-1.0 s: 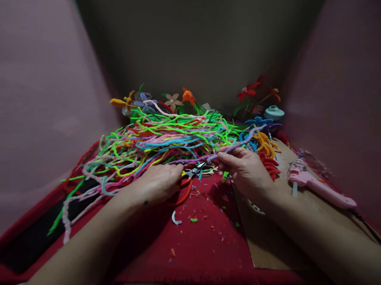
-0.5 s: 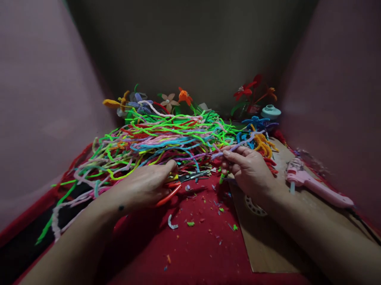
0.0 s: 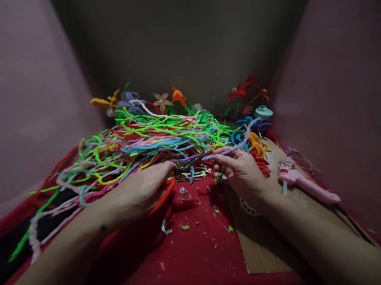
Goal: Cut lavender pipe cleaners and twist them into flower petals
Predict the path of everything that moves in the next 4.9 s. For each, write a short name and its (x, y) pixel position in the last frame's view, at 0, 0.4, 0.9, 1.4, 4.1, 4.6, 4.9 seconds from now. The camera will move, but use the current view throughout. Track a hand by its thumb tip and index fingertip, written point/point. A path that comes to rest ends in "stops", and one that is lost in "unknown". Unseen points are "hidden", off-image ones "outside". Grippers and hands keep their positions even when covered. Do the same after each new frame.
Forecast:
red and yellow handled scissors: (175, 177) (176, 172) (179, 175) (180, 175) (184, 177) (179, 164) (183, 168)
lavender pipe cleaner: (233, 148) (234, 148) (229, 150) (229, 150) (224, 152) (216, 162) (216, 163)
right hand: (215, 155)/(216, 154) (214, 156)/(216, 154) (213, 157)/(214, 158) (211, 158)/(213, 158) (211, 158)/(215, 160) (203, 170)/(208, 170) (198, 176)/(204, 177)

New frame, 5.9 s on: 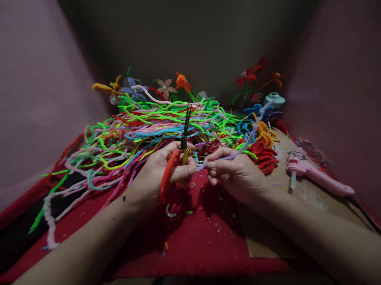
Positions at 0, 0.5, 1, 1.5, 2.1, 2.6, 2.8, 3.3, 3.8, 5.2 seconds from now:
red and yellow handled scissors: (182, 148) (176, 148) (185, 154) (176, 146) (174, 148) (185, 161) (186, 161) (178, 151) (180, 153) (168, 145)
lavender pipe cleaner: (233, 156) (214, 150) (205, 172) (200, 172) (234, 163) (241, 162) (241, 163) (228, 178) (223, 179) (221, 143)
left hand: (201, 169)/(196, 154) (193, 165)/(187, 149) (199, 174)/(189, 154) (191, 169)/(186, 165) (186, 160)/(183, 149) (179, 167)/(186, 154) (179, 168)/(185, 156) (197, 169)/(191, 150) (195, 172)/(189, 153) (189, 156)/(183, 145)
right hand: (207, 165)/(213, 162) (202, 172)/(200, 184) (205, 171)/(205, 179) (202, 175)/(210, 180) (213, 152)/(212, 156) (221, 148)/(219, 147) (220, 151)/(215, 147) (204, 172)/(201, 175) (201, 173)/(197, 174) (201, 151)/(203, 150)

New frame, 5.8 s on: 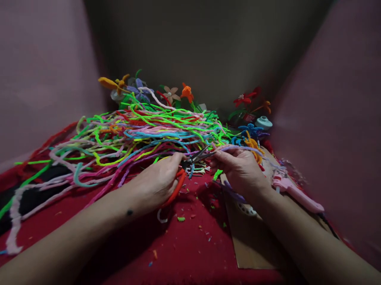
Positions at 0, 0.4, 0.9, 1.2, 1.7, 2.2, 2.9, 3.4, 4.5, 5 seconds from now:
red and yellow handled scissors: (185, 165) (187, 168) (189, 168) (188, 168) (183, 158) (184, 157) (186, 158) (184, 158) (190, 168) hidden
lavender pipe cleaner: (238, 147) (237, 147) (233, 148) (231, 149) (230, 149) (218, 158) (225, 162) (235, 155) stops
left hand: (181, 173)/(187, 164) (182, 174)/(188, 168) (183, 174)/(188, 171) (182, 176)/(187, 172) (191, 171)/(188, 171) (203, 174)/(196, 160) (201, 180)/(193, 157) (181, 172)/(187, 156) (184, 179)/(189, 170) unknown
right hand: (214, 151)/(213, 155) (216, 149)/(215, 153) (216, 151)/(217, 154) (216, 153)/(217, 155) (215, 151)/(216, 154) (204, 167)/(203, 167) (200, 172)/(202, 172) (214, 156)/(214, 157) stops

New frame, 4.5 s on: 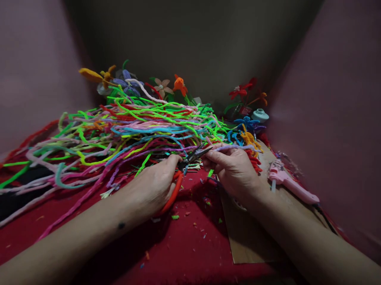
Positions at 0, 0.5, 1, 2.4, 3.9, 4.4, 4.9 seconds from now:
red and yellow handled scissors: (183, 165) hidden hidden (173, 151) (181, 163) stops
lavender pipe cleaner: (232, 146) (229, 146) (226, 147) (215, 154) (228, 144) (223, 146) (223, 144)
right hand: (206, 152)/(207, 153) (206, 153)/(207, 154) (207, 153)/(208, 154) (200, 163)/(200, 159) (209, 151)/(210, 147) (208, 149)/(208, 151) (209, 147)/(208, 150)

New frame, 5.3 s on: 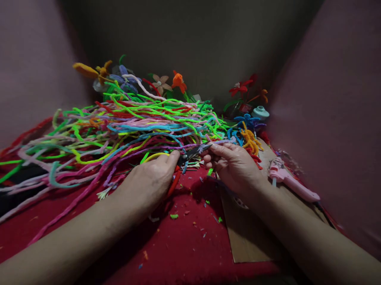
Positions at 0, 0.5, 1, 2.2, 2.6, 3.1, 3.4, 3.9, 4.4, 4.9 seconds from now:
red and yellow handled scissors: (182, 159) (183, 163) (173, 149) (179, 155) (177, 155) (175, 153) stops
lavender pipe cleaner: (224, 142) (227, 140) (213, 149) (208, 154) (211, 154) (212, 151) (210, 154) (208, 157) stops
left hand: (167, 169)/(177, 157) (175, 172)/(180, 163) (188, 167)/(185, 152) (196, 176)/(192, 163) (194, 177)/(190, 161) (191, 178)/(187, 160) (197, 173)/(190, 158) (197, 169)/(189, 155) stops
right hand: (210, 144)/(208, 149) (211, 143)/(212, 147) (200, 157)/(200, 159) (194, 162)/(195, 167) (195, 165)/(197, 168) (199, 157)/(198, 160) (194, 164)/(194, 166) (190, 167)/(191, 172) (192, 166)/(193, 169) (194, 168)/(197, 175)

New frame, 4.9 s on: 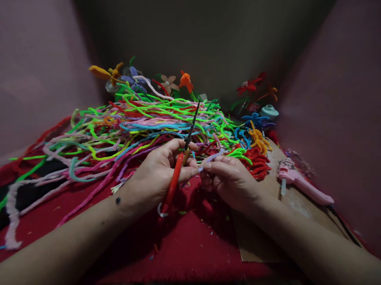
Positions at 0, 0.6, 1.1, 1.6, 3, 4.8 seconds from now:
red and yellow handled scissors: (185, 150) (186, 152) (190, 156) (189, 158) (183, 148) (184, 148)
lavender pipe cleaner: (214, 156) (215, 155) (231, 142) (231, 142) (219, 147) (232, 141)
left hand: (205, 168)/(197, 151) (208, 168)/(197, 150) (180, 170)/(191, 152) (178, 167)/(189, 152) (191, 164)/(191, 150) (185, 163)/(186, 146)
right hand: (203, 166)/(206, 173) (203, 164)/(204, 168) (218, 147)/(218, 150) (217, 147)/(217, 150) (213, 151)/(213, 157) (216, 148)/(214, 153)

